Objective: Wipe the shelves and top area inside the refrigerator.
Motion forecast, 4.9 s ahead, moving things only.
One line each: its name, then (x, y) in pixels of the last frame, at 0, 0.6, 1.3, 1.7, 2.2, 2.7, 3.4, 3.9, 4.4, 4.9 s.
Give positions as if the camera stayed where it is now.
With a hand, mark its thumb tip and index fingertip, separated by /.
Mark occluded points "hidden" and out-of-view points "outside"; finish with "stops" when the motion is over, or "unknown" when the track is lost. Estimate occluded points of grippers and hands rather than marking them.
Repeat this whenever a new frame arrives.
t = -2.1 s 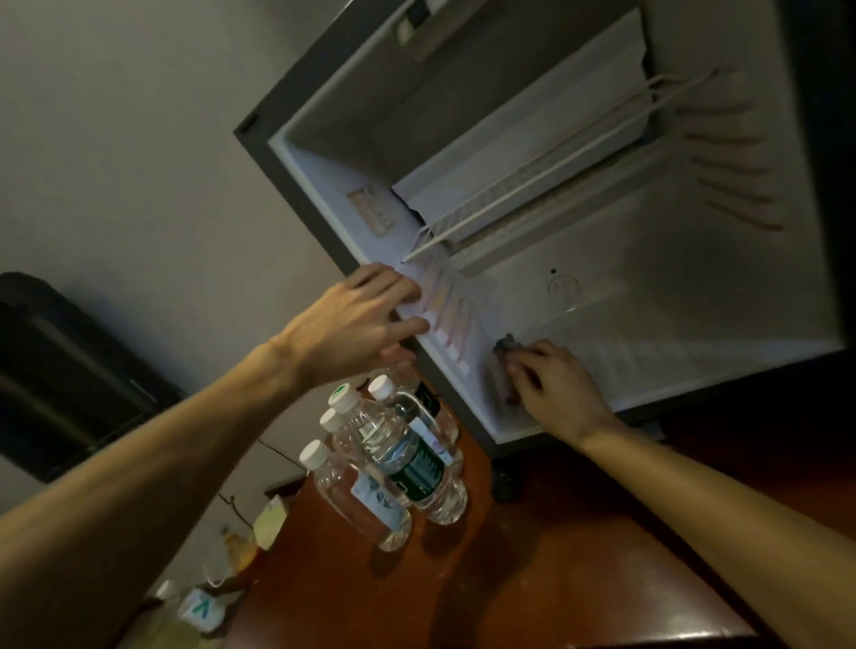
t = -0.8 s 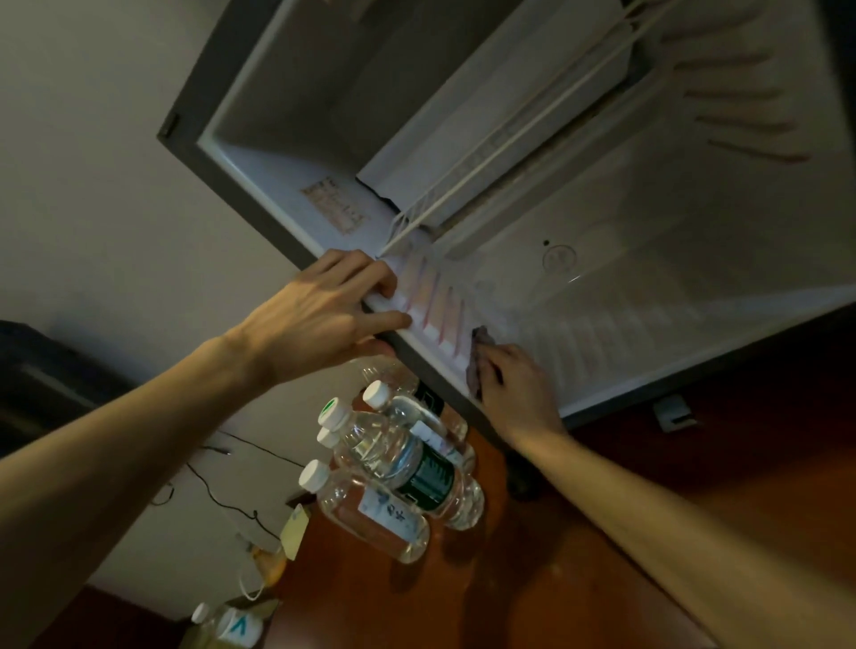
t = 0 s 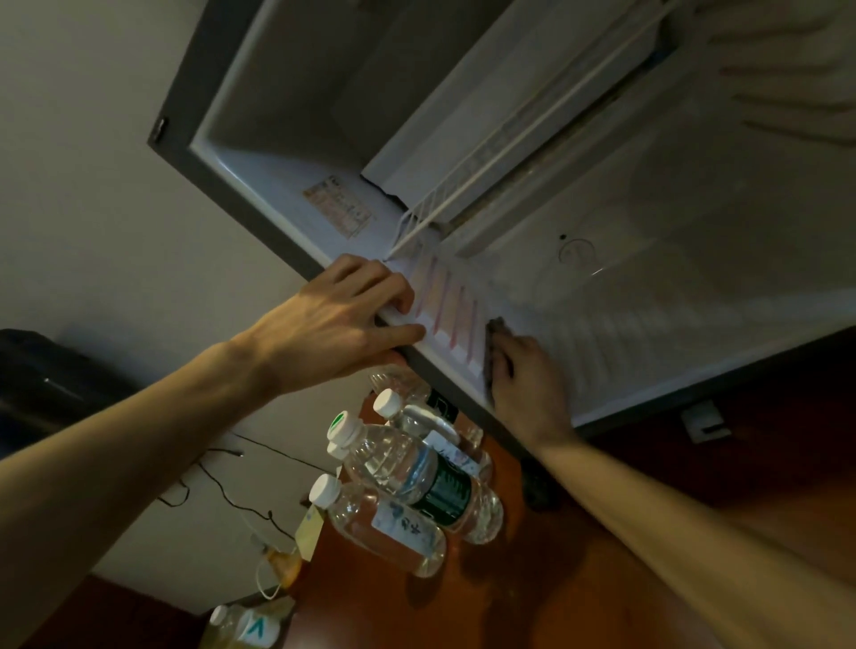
small gray cleaning cloth: (494, 345) (458, 320) (455, 349) (471, 281) (468, 342) (471, 284) (473, 304) (465, 326) (470, 287) (464, 339)
right hand: (500, 347)/(489, 333) (465, 335)/(455, 309) (464, 361)/(450, 332) (480, 282)/(466, 279) (474, 358)/(462, 338) (486, 290)/(477, 303) (481, 312)/(467, 308) (472, 343)/(457, 326) (482, 298)/(470, 296) (474, 358)/(460, 332)

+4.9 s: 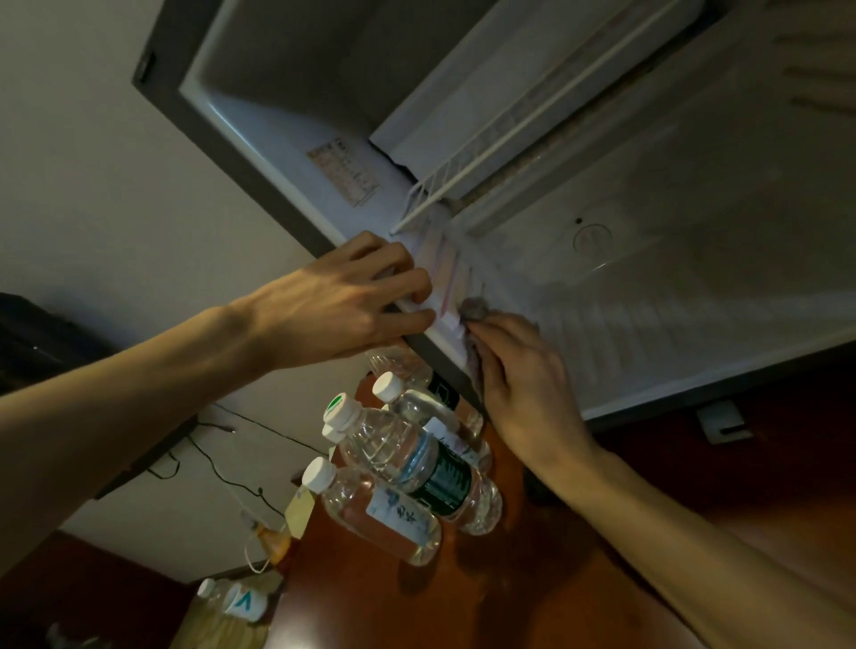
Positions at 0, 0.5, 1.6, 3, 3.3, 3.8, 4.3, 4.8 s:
small gray cleaning cloth: (473, 324) (482, 259) (487, 288) (481, 295) (482, 299) (480, 347) (483, 275) (476, 320)
right hand: (484, 344)/(469, 316) (496, 280)/(491, 294) (505, 318)/(487, 288) (475, 313)/(470, 293) (497, 323)/(476, 288) (495, 377)/(468, 336) (494, 281)/(485, 274) (482, 341)/(466, 321)

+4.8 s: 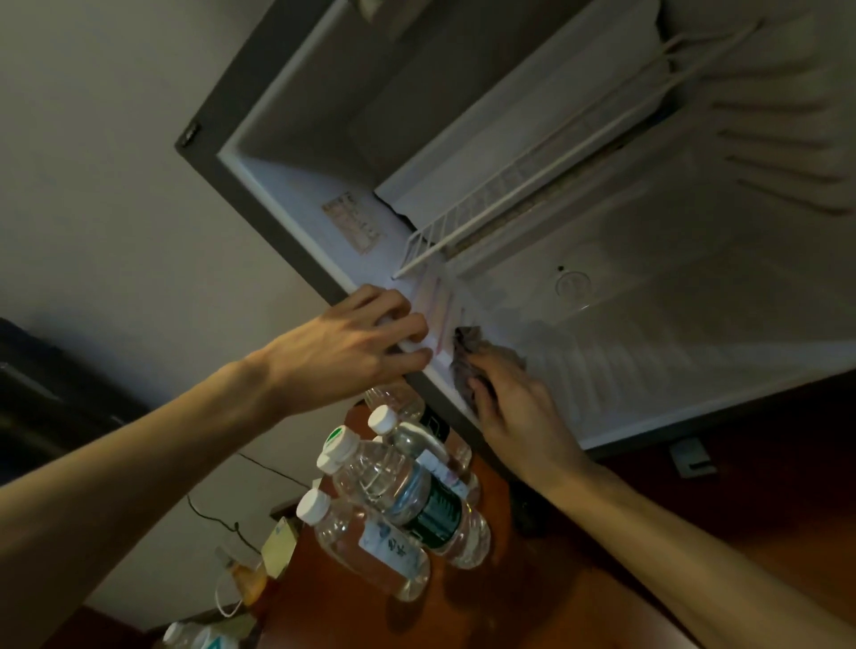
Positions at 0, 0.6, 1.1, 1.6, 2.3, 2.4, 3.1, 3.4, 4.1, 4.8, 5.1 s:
small gray cleaning cloth: (469, 359) (460, 339) (458, 293) (451, 340) (458, 298) (457, 315) (459, 294) (450, 325) (455, 299) stops
left hand: (380, 368)/(426, 343) (389, 359)/(424, 344) (385, 360)/(423, 342) (391, 359)/(423, 345) (396, 357)/(422, 343) (394, 361)/(423, 345) (394, 357)/(422, 344) (392, 364)/(423, 347) (395, 358)/(421, 343) (392, 363)/(420, 344) (391, 367)/(421, 347)
right hand: (475, 378)/(461, 359) (474, 361)/(458, 358) (470, 301)/(464, 304) (461, 360)/(450, 361) (474, 306)/(466, 310) (469, 330)/(460, 334) (471, 303)/(464, 306) (467, 348)/(454, 346) (470, 310)/(459, 310) (467, 319)/(456, 318) (469, 318)/(459, 317)

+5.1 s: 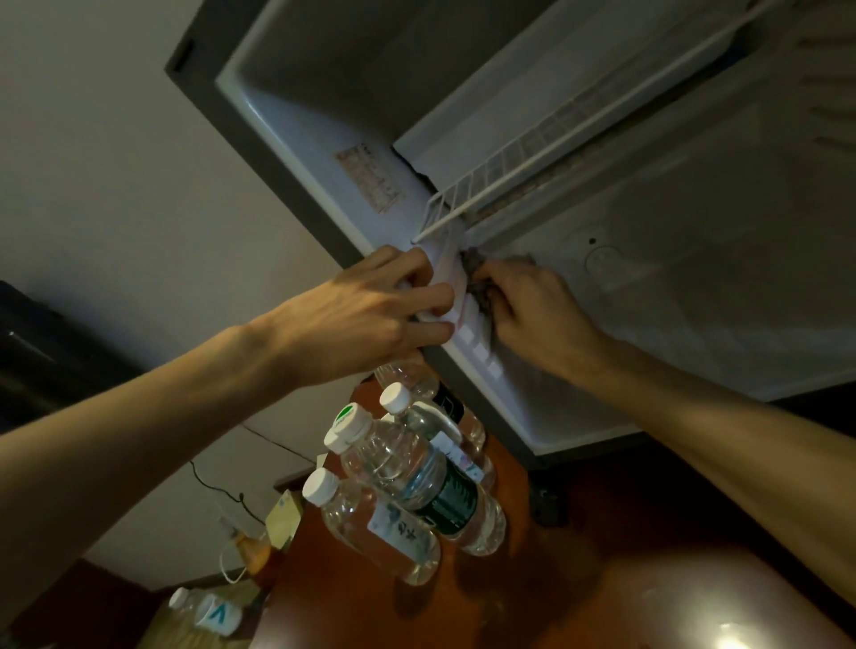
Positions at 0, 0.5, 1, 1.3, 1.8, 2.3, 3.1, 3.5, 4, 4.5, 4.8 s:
small gray cleaning cloth: (477, 274) (475, 324) (469, 270) (461, 303) (466, 245) (461, 285) (464, 294) (466, 276) (471, 280) (458, 306) (462, 277)
left hand: (408, 341)/(441, 321) (403, 341)/(441, 321) (410, 333)/(442, 316) (411, 340)/(443, 320) (414, 314)/(435, 322) (408, 323)/(435, 320) (412, 318)/(426, 323) (404, 322)/(416, 325) (416, 328)/(444, 321) (384, 325)/(426, 292) (378, 290)/(399, 259)
right hand: (493, 291)/(481, 291) (485, 339)/(467, 316) (486, 274)/(470, 269) (473, 319)/(455, 304) (478, 253)/(466, 246) (472, 283)/(458, 269) (471, 312)/(453, 296) (474, 271)/(460, 261) (480, 275)/(466, 262) (469, 320)/(453, 307) (476, 279)/(459, 268)

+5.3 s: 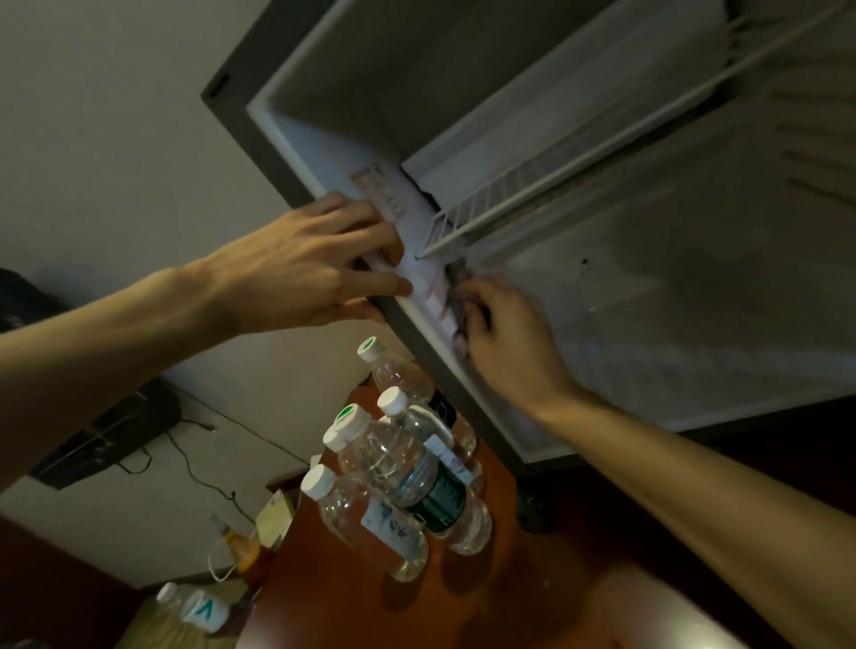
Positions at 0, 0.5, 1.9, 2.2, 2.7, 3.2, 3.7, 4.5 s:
small gray cleaning cloth: (460, 294) (467, 277) (456, 319) (469, 301) (486, 309) (483, 289) (470, 336) (472, 332)
right hand: (470, 307)/(452, 303) (474, 282)/(460, 271) (474, 326)/(448, 315) (484, 308)/(461, 291) (505, 321)/(482, 305) (496, 297)/(477, 285) (492, 345)/(464, 333) (488, 348)/(466, 327)

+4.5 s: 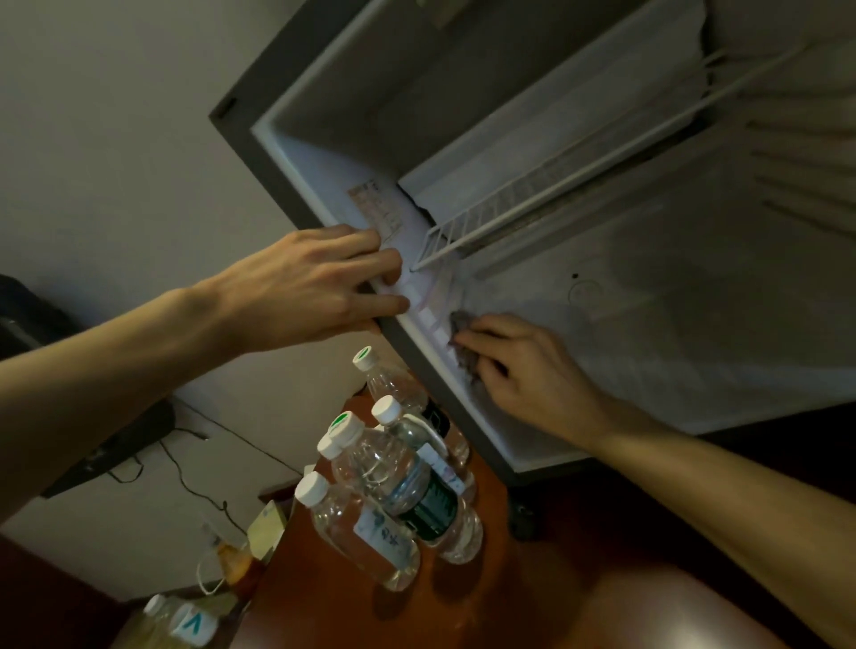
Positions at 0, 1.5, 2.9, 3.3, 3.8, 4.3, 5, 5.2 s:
small gray cleaning cloth: (464, 343) (445, 285) (442, 314) (458, 282) (442, 323) (453, 302) (451, 302) (461, 281)
right hand: (480, 358)/(459, 338) (453, 280)/(441, 267) (448, 306)/(435, 309) (468, 268)/(446, 255) (450, 314)/(427, 304) (462, 289)/(438, 277) (460, 293)/(439, 281) (470, 268)/(449, 255)

